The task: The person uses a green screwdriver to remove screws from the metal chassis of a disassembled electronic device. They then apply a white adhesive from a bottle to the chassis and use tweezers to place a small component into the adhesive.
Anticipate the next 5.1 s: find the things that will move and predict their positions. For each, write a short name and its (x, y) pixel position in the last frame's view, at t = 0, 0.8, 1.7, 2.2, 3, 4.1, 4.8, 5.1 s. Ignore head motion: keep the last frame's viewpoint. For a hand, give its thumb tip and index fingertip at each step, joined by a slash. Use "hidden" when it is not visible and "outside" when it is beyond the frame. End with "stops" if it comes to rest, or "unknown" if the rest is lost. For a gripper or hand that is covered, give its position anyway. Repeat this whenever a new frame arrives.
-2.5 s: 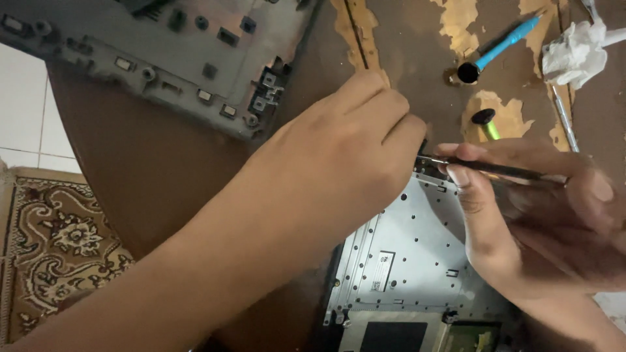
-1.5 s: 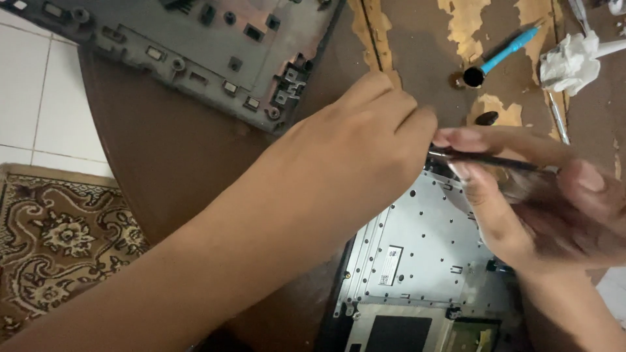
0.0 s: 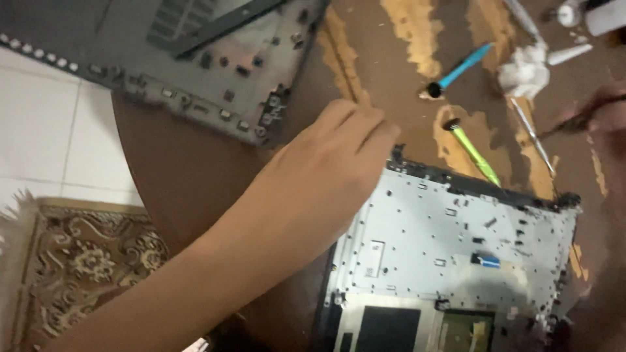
laptop chassis with silver metal plate: (450, 259) (451, 248) (443, 254) (438, 258) (441, 265) (411, 248) (421, 280) (447, 268)
thin black metal screwdriver: (572, 121) (481, 121) (481, 138) stops
left hand: (337, 164)/(386, 143) (387, 184)/(380, 128) (382, 171)/(387, 131) (397, 201)/(363, 110) (378, 167)/(346, 127) (287, 157)/(276, 115) (539, 221)/(498, 175) (569, 199)/(547, 200)
right hand: (602, 128)/(588, 117) (494, 161)/(487, 141) (559, 214)/(564, 197) (554, 218)/(575, 183) (548, 203)/(559, 184) (568, 204)/(581, 181) (531, 228)/(548, 195) (553, 218)/(545, 203)

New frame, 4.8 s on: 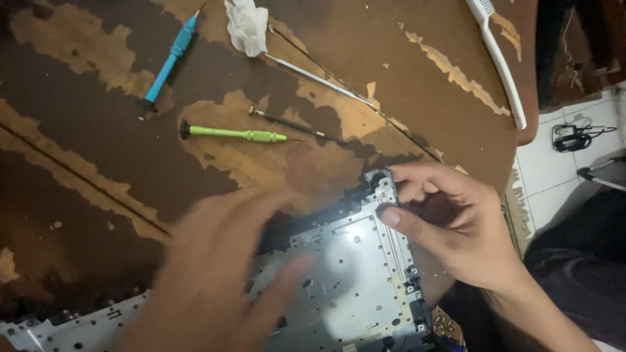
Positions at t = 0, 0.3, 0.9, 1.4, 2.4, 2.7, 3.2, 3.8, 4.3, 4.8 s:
laptop chassis with silver metal plate: (269, 337) (278, 323) (277, 309) (270, 302) (307, 329) stops
green screwdriver: (240, 134) (240, 134) (240, 134) (240, 134) (240, 134) (240, 134) (240, 134) (166, 158) (423, 182) (420, 193)
left hand: (306, 262)/(290, 197) (380, 191)/(381, 187) (383, 164)/(387, 180) (390, 153)/(396, 165) (200, 159)/(196, 123) (164, 155)/(185, 140) (253, 249)/(266, 241) (297, 288)/(295, 239) (318, 285)/(317, 218) (303, 261)/(317, 213)
right hand: (389, 219)/(392, 174) (399, 204)/(390, 186) (404, 210)/(395, 178) (415, 211)/(414, 169) (405, 188)/(416, 171) (365, 162)/(354, 144) (361, 202)/(362, 195) (227, 166)/(154, 151) (410, 182)/(472, 149) (414, 192)/(469, 184)

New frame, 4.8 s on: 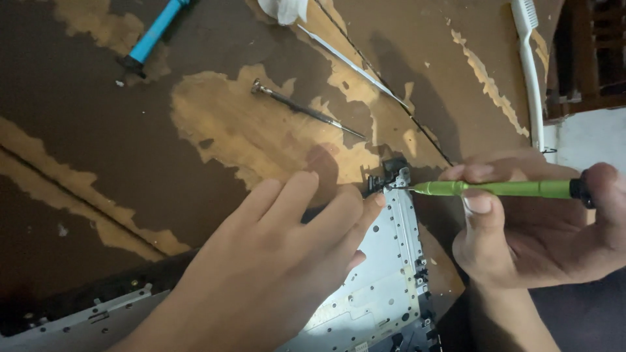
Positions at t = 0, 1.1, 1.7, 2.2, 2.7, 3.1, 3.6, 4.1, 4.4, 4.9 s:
green screwdriver: (504, 189) (496, 205) (493, 210) (500, 190) (498, 189) (459, 157) (417, 167) (423, 159) (428, 155) (419, 151)
left hand: (360, 251)/(376, 200) (353, 248)/(376, 201) (335, 215)/(338, 180) (319, 219)/(333, 207) (322, 214)/(335, 192) (316, 216)/(333, 196) (316, 217)/(333, 204) (318, 215)/(332, 199) (318, 215)/(331, 210) (315, 223)/(336, 206)
right hand: (483, 186)/(609, 184) (463, 210)/(476, 194) (430, 210)/(487, 204) (451, 197)/(585, 198) (457, 190)/(577, 202) (425, 190)/(427, 183) (398, 196)/(396, 187) (384, 194)/(405, 184) (394, 192)/(404, 183) (402, 192)/(410, 181)

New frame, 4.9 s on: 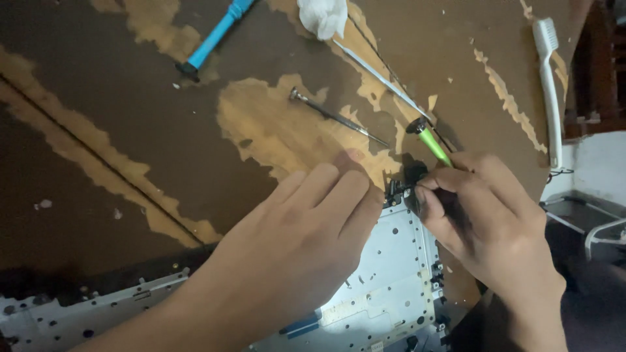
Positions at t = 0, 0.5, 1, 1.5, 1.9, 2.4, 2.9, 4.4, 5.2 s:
laptop chassis with silver metal plate: (335, 313) (335, 313) (335, 313) (335, 313) (370, 323) (401, 307) (395, 309) (394, 318) (407, 318)
green screwdriver: (440, 154) (441, 165) (484, 57) outside (566, 162) (523, 215) (506, 220) (467, 218) (470, 224)
left hand: (339, 215)/(360, 200) (352, 222)/(366, 199) (368, 235)/(373, 206) (346, 251)/(361, 227) (402, 254)/(413, 210) (421, 210)/(428, 212) (415, 210)/(419, 214) (373, 188)/(388, 230) (371, 187)/(381, 234)
right hand: (423, 192)/(431, 181) (429, 198)/(429, 182) (464, 118)/(469, 112) (515, 30)/(483, 28) (531, 179)/outside (474, 219)/(571, 213) (475, 235)/(543, 221) (478, 225)/(454, 205) (477, 231)/(463, 209)

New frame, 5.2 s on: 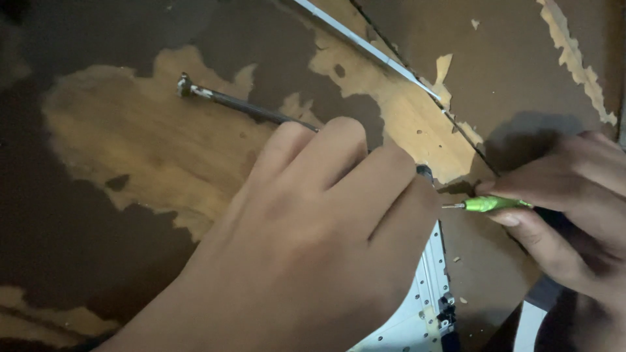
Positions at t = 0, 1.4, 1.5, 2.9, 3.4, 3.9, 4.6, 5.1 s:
laptop chassis with silver metal plate: (409, 328) (402, 320) (404, 320) (419, 293) (412, 306) (418, 304) (420, 293) (424, 299)
green screwdriver: (494, 203) (490, 206) (496, 200) (509, 244) (525, 260) (547, 282) (522, 264) (530, 270)
left hand: (357, 170)/(370, 237) (349, 176)/(375, 234) (351, 169)/(380, 225) (363, 175)/(365, 245) (399, 172)/(407, 243) (387, 181)/(394, 251) (367, 181)/(373, 250) (364, 182)/(369, 252)
right hand: (503, 213)/(485, 183) (492, 209)/(482, 187) (496, 206)/(482, 181) (549, 306)/(524, 233) unknown

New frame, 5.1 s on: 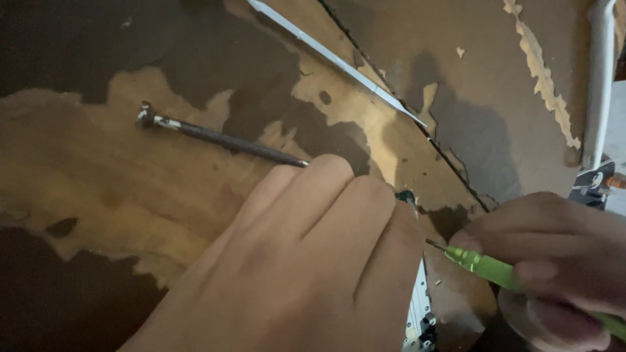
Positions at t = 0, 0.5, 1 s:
laptop chassis with silver metal plate: (419, 313) (419, 313) (404, 347)
green screwdriver: (509, 275) (511, 268) (585, 227)
left hand: (358, 195)/(366, 268) (358, 196)/(366, 269) (343, 200)/(350, 288)
right hand: (521, 261)/(473, 239) (508, 258)/(468, 264) outside/(548, 208)

